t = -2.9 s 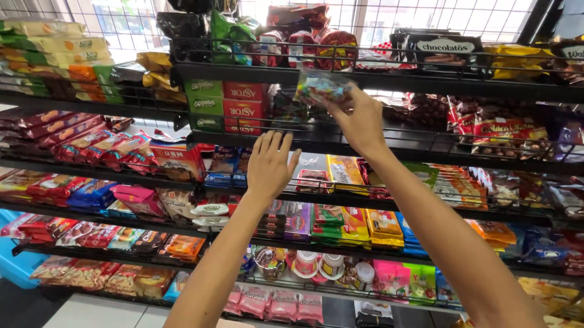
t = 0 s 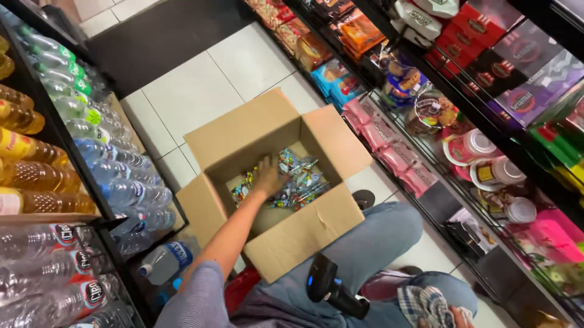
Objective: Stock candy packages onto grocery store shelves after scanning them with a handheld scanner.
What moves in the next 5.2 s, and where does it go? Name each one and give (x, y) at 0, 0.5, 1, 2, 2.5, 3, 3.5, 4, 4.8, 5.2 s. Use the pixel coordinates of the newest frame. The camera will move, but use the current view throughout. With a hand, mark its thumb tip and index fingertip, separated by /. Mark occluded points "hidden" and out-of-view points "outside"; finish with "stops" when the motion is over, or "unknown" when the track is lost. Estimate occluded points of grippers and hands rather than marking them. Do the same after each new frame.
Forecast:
clear bag of colorful candy: hidden (294, 164) (329, 155) (461, 233) (439, 270) (465, 241) (466, 246) (463, 253) (459, 264) (437, 293)
checkered cloth: (427, 306) (453, 314) (496, 326) (455, 259) (496, 260) (464, 283) (453, 272) (496, 270) (473, 292) (481, 293)
left hand: (287, 175)/(275, 154) (300, 168)/(300, 161) (315, 157)/(330, 153) (431, 239)/(459, 241) (425, 233)/(459, 244) (433, 227)/(469, 232) (434, 241)/(459, 242) (436, 253)/(465, 256) (442, 251)/(464, 259) (457, 286)/(471, 278)

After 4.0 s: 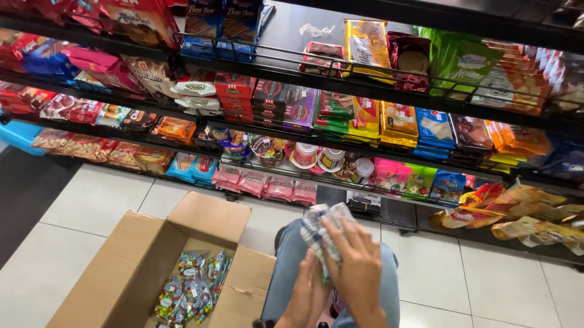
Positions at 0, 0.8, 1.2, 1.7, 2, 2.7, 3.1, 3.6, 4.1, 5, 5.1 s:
clear bag of colorful candy: (318, 235) (323, 244) (326, 277) (316, 254) (316, 241) (315, 270) (314, 279) (313, 277) (317, 279) (292, 243) (291, 244)
checkered cloth: (327, 232) (328, 259) (342, 252) (337, 293) (314, 271) (328, 258) (316, 259) (329, 258) (316, 251) (302, 271) (307, 282)
left hand: (303, 252)/(325, 235) (305, 247)/(325, 238) (329, 261)/(336, 246) (300, 240)/(307, 229) (307, 253)/(318, 235) (299, 250)/(325, 240) (302, 252)/(324, 238) (296, 250)/(324, 236) (301, 250)/(329, 242) (277, 237)/(304, 221) (271, 236)/(297, 220)
right hand: (327, 247)/(329, 221) (332, 266)/(332, 242) (349, 249)/(353, 231) (338, 281)/(343, 255) (315, 292)/(326, 257) (326, 271)/(326, 246) (321, 274)/(322, 249) (324, 278)/(322, 252) (320, 269)/(324, 245) (312, 285)/(310, 260) (320, 290)/(317, 267)

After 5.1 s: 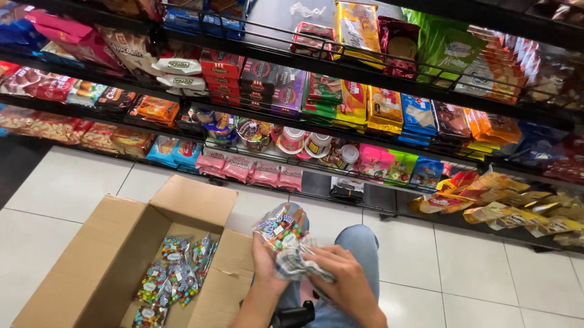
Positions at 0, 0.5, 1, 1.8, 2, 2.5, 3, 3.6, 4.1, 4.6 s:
clear bag of colorful candy: (281, 229) (308, 235) (286, 213) (271, 216) (264, 217) (262, 219) (237, 226) (301, 177) outside outside
checkered cloth: (299, 264) (340, 242) (326, 253) (357, 272) (357, 272) (357, 272) (357, 272) (357, 272) hidden hidden
black handheld barcode scanner: (290, 315) (290, 315) (290, 315) (245, 298) (261, 269) (289, 259) (251, 317) hidden hidden hidden
left hand: (261, 221)/(288, 205) (289, 233)/(299, 227) (257, 212)/(273, 204) (241, 209)/(258, 198) (234, 208)/(254, 196) (233, 209)/(254, 197) (225, 207)/(245, 199) (312, 144)/(346, 139) (306, 14)/outside outside
right hand: (311, 272)/(308, 250) (341, 249)/(349, 226) (336, 267)/(334, 245) outside/(274, 295) (293, 305)/(296, 276) (309, 291)/(317, 266) outside/(267, 300) (320, 191)/(325, 176) outside outside

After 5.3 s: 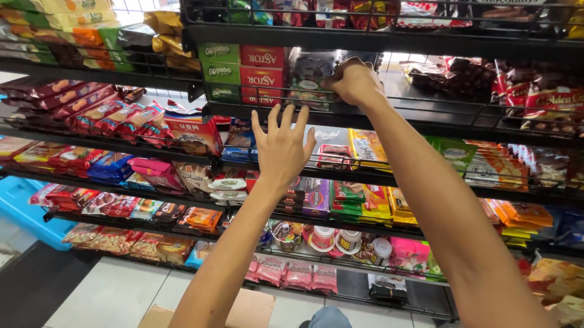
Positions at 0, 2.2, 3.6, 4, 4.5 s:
clear bag of colorful candy: hidden outside outside (303, 321) (317, 317)
checkered cloth: hidden hidden (315, 322) (313, 315) outside
left hand: (311, 131)/(304, 107) outside (297, 324)/(320, 311) (285, 315)/(319, 301) (290, 309)/(301, 294)

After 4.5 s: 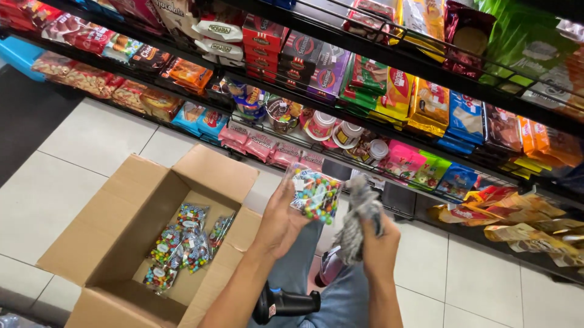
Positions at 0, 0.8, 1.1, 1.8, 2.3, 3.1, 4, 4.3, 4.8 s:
clear bag of colorful candy: (315, 194) (307, 209) (306, 205) (305, 210) (296, 202) (301, 213) (292, 207) (285, 196) (284, 193)
checkered cloth: (358, 219) (311, 218) (323, 239) (329, 208) (299, 231) (312, 211) (312, 219) (337, 245) (353, 257)
left hand: (288, 182)/(302, 169) (303, 192)/(319, 190) (287, 186)/(313, 175) (286, 188)/(310, 175) (272, 190)/(291, 173) (298, 206)/(306, 191) (275, 191)/(291, 174) (258, 185)/(274, 168) (269, 181)/(287, 168)
right hand: (364, 215)/(362, 206) (310, 241)/(304, 217) (324, 245)/(318, 223) (326, 220)/(323, 196) (305, 257)/(290, 232) (311, 216)/(311, 193) (305, 241)/(301, 215) (342, 266)/(334, 239) (353, 277)/(363, 240)

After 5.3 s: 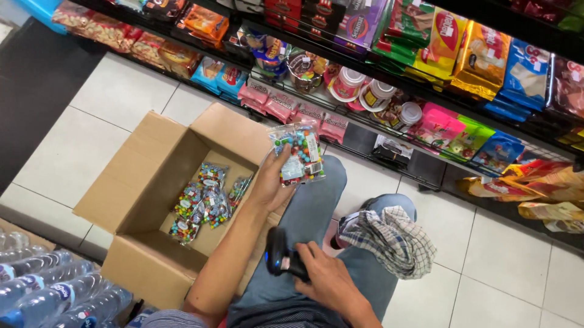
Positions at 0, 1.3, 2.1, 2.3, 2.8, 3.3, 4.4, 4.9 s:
clear bag of colorful candy: (297, 154) (288, 142) outside hidden hidden hidden hidden hidden
checkered cloth: (389, 240) (389, 240) hidden hidden hidden hidden hidden (375, 239)
black handheld barcode scanner: (285, 257) hidden hidden hidden hidden hidden hidden (292, 267)
left hand: (287, 147)/(297, 142) (266, 125)/(306, 124) outside outside outside outside outside (181, 188)/(182, 180)
right hand: (299, 283)/(296, 247) (307, 238)/(299, 232) outside unknown

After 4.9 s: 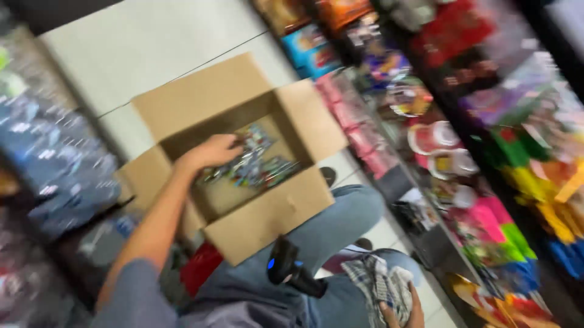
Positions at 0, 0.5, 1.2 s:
clear bag of colorful candy: hidden (210, 174) (328, 161)
checkered cloth: (381, 287) (382, 280) (423, 255)
left hand: (241, 147)/(244, 139) (235, 169)/(234, 153) (305, 143)/(327, 142)
right hand: (386, 302)/(413, 279) (384, 294)/(414, 278) (427, 261)/(449, 245)

